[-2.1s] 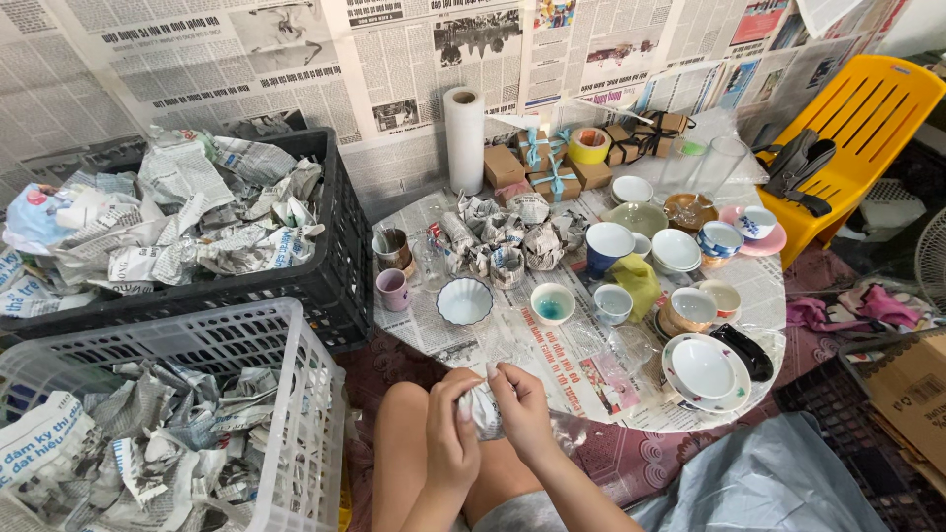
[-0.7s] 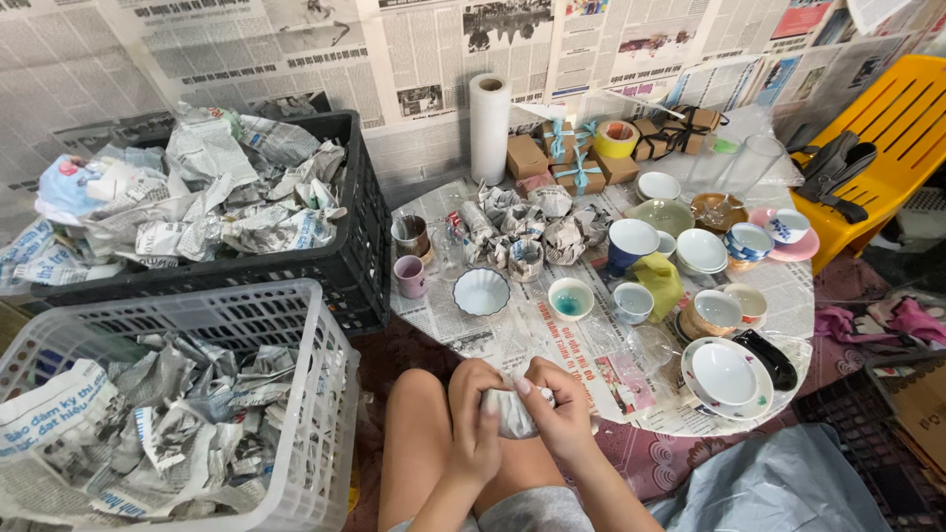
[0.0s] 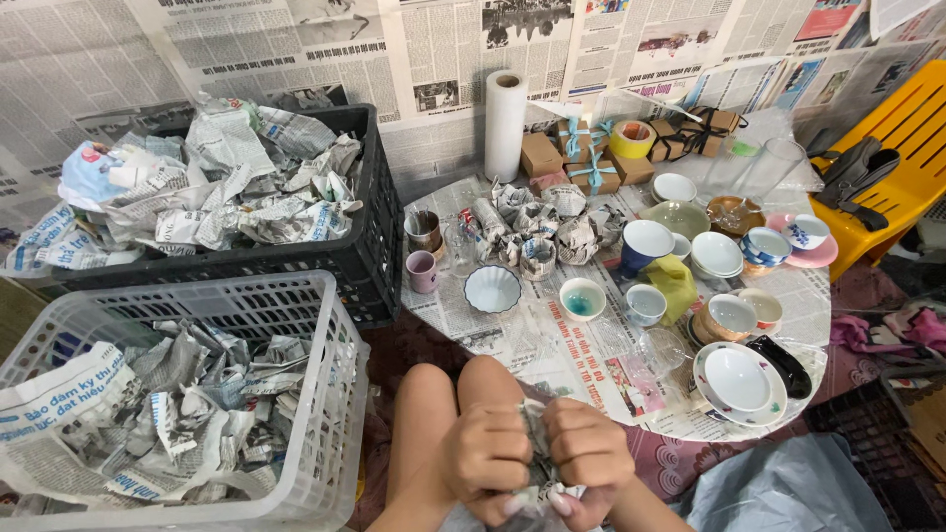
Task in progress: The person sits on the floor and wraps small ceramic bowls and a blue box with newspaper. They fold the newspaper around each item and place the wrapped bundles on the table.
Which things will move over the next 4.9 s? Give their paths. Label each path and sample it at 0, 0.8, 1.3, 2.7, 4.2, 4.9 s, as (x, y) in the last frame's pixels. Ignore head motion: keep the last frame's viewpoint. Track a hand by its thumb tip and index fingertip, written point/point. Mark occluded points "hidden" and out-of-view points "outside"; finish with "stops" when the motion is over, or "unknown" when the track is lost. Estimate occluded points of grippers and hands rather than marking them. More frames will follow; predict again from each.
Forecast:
newspaper-wrapped small bowl: (538, 461) (529, 428) (528, 329) (531, 298) (535, 282) (534, 264)
newspaper-wrapped bowl with blue print: (538, 256) (538, 256) (538, 256) (531, 238) (539, 239) (542, 242)
left hand: (519, 499)/(510, 473) (536, 402)/(551, 386) (513, 336)/(520, 315) (531, 328)/(514, 315) (538, 313)/(520, 309) (539, 285)/(529, 276)
right hand: (553, 497)/(566, 476) (539, 462)/(576, 447) (549, 360)/(539, 330) (547, 256)/(549, 239) (548, 261)/(547, 252) (554, 262)/(551, 253)

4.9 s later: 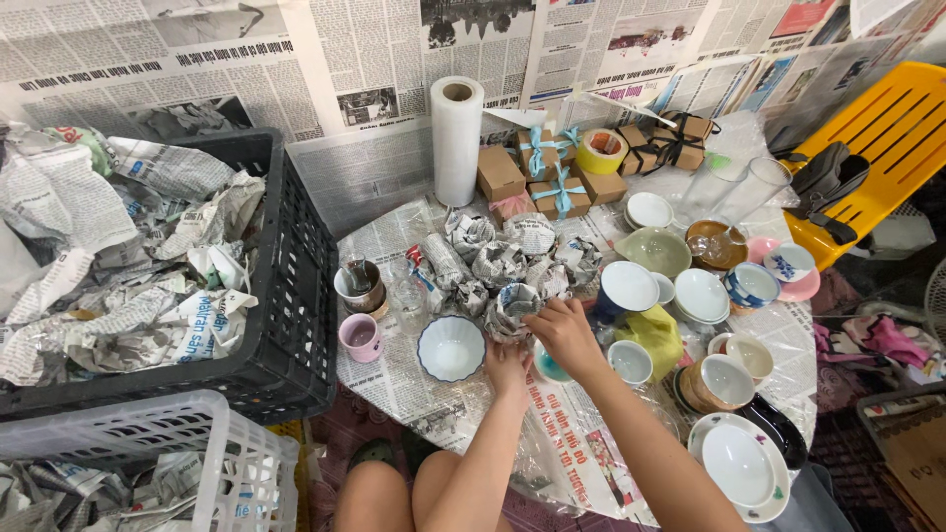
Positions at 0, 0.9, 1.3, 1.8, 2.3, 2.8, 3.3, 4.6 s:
torn newspaper sheet: hidden hidden hidden hidden hidden (75, 514) outside outside
left hand: (511, 342)/(498, 328) (508, 372)/(510, 358) (435, 429)/(425, 398) outside outside/(172, 482) (57, 530)/(37, 529) outside outside
right hand: (532, 332)/(527, 321) (532, 341)/(538, 308) (480, 399)/(489, 368) outside/(202, 499) outside (108, 528)/(101, 462) (98, 507)/(102, 492) (178, 519)/(175, 520)

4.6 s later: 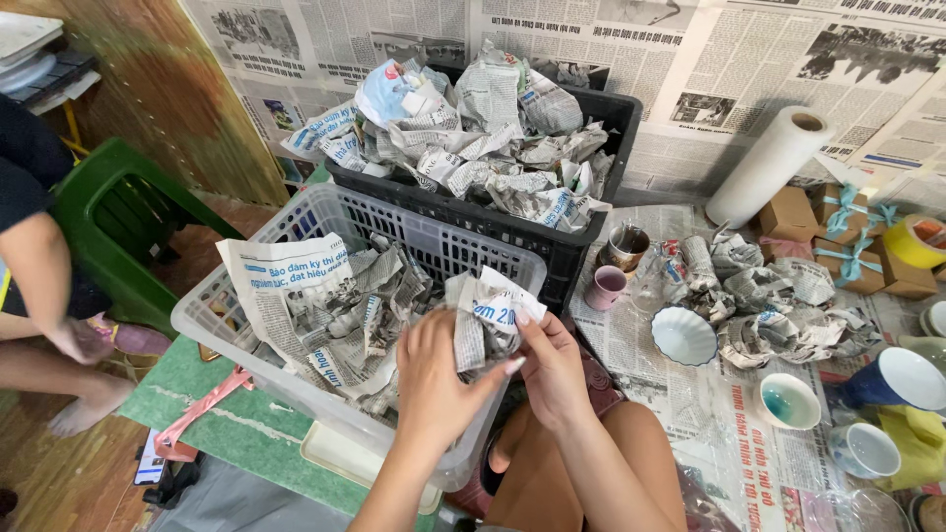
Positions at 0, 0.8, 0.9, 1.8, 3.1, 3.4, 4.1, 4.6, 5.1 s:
small pink ceramic cup: (605, 287) (605, 287) (605, 287) (605, 287) (605, 287) (604, 281) (639, 397) (612, 451) (602, 459)
torn newspaper sheet: (489, 321) (545, 389) (542, 394) (574, 416) (584, 440) (591, 429) (581, 448) (580, 453) (596, 460)
left hand: (508, 361)/(452, 310) (477, 348)/(488, 340) (496, 351)/(506, 344) (539, 393)/(544, 371) (655, 493)/(653, 441) (656, 487)/(655, 437) (642, 485)/(634, 424) (526, 437)/(508, 417) (561, 440)/(554, 443)
right hand: (529, 316)/(523, 317) (624, 367)/(632, 349) (610, 400)/(614, 360) (624, 445)/(615, 432) (616, 346)/(621, 318) (600, 309)/(605, 281) (678, 402)/(649, 385) (622, 435)/(617, 432) (589, 446)/(617, 423)

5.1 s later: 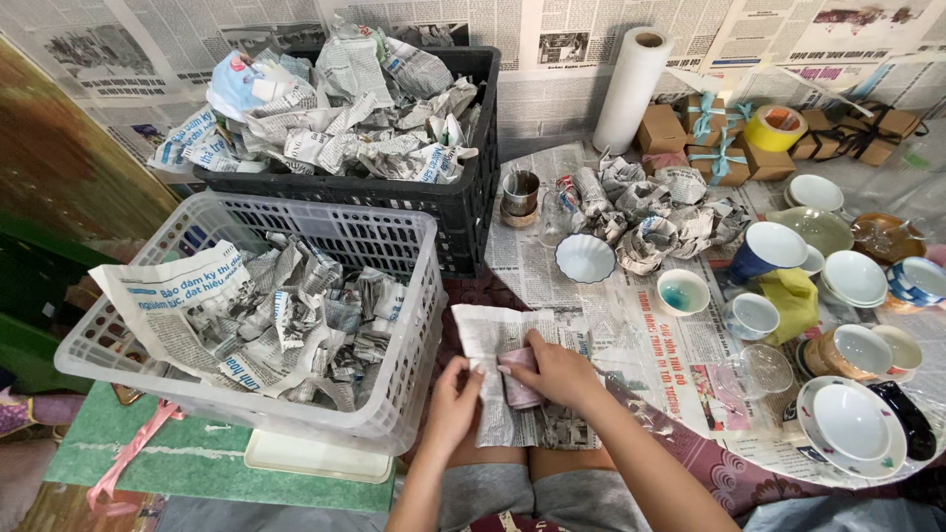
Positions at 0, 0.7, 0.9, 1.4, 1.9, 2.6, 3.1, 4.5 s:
torn newspaper sheet: (517, 381) (540, 379) (542, 377) (537, 379) (524, 384) (532, 381) (542, 378) (513, 356)
left hand: (482, 372)/(479, 377) (534, 379)/(518, 337) (535, 378)/(512, 334) (538, 376)/(503, 333) (519, 378)/(493, 338) (529, 380)/(520, 364) (541, 392)/(537, 368) (490, 367)/(487, 348)
right hand: (507, 370)/(531, 344) (567, 356)/(559, 348) (557, 373)/(562, 358) (569, 382)/(578, 362) (578, 373)/(555, 365) (559, 388)/(554, 376) (575, 393)/(571, 391) (513, 385)/(535, 337)

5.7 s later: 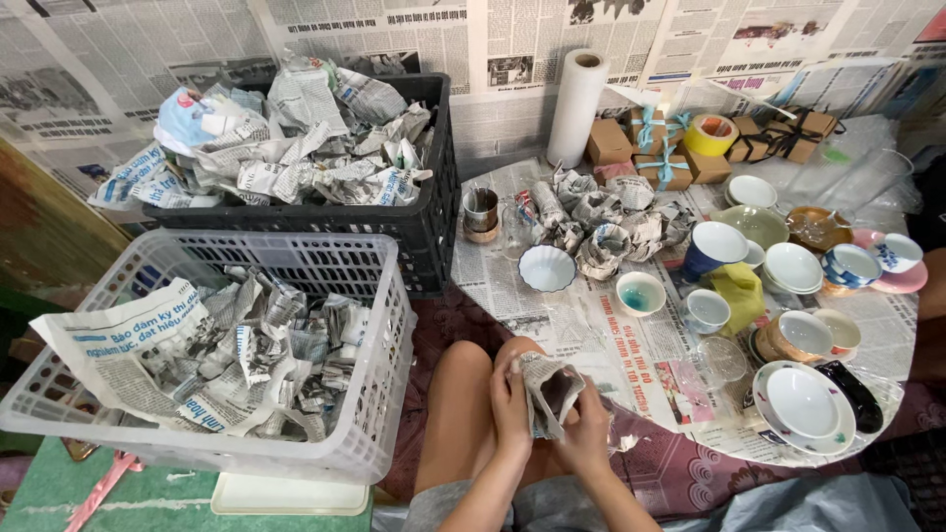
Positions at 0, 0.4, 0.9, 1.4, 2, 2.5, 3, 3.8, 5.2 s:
torn newspaper sheet: (548, 393) (541, 365) (538, 372) (537, 371) (542, 375) (537, 367) (538, 371) stops
left hand: (516, 366)/(521, 357) (494, 371)/(509, 341) (535, 371)/(536, 355) (529, 374)/(528, 357) (533, 376)/(532, 359) (532, 372)/(491, 344) (513, 358)/(524, 339) (516, 348)/(493, 333) (524, 349)/(539, 353)
right hand: (546, 405)/(568, 367) (537, 393)/(555, 358) (531, 398)/(543, 359) (545, 386)/(555, 362) (545, 385)/(561, 354) (549, 371)/(541, 344) (548, 370)/(539, 351) (559, 355)/(547, 349) (566, 353)/(553, 336)

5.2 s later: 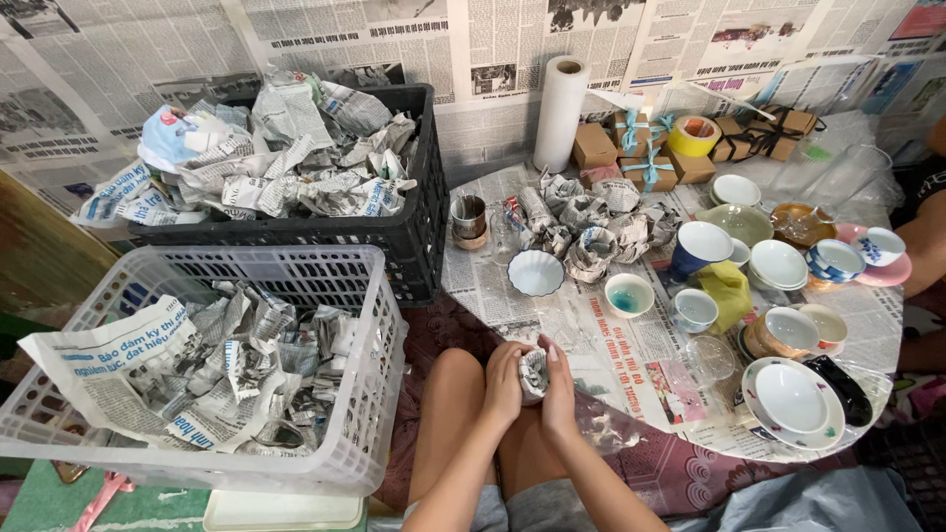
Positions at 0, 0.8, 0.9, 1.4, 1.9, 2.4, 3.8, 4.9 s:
torn newspaper sheet: (534, 374) (535, 369) (542, 357) (576, 301) (583, 306) (587, 307) (576, 275) (537, 251)
left hand: (514, 353)/(529, 357) (517, 346)/(514, 332) (526, 332)/(508, 319) (553, 284)/(554, 285) (580, 304)/(568, 294) (580, 306)/(572, 290) (578, 294)/(565, 283) (410, 308)/(416, 284)
right hand: (555, 355)/(542, 339) (559, 350)/(541, 343) (569, 342)/(550, 335) (601, 293)/(587, 288) (601, 306)/(599, 295) (586, 331)/(596, 314) (574, 306)/(590, 294) (460, 289)/(456, 269)

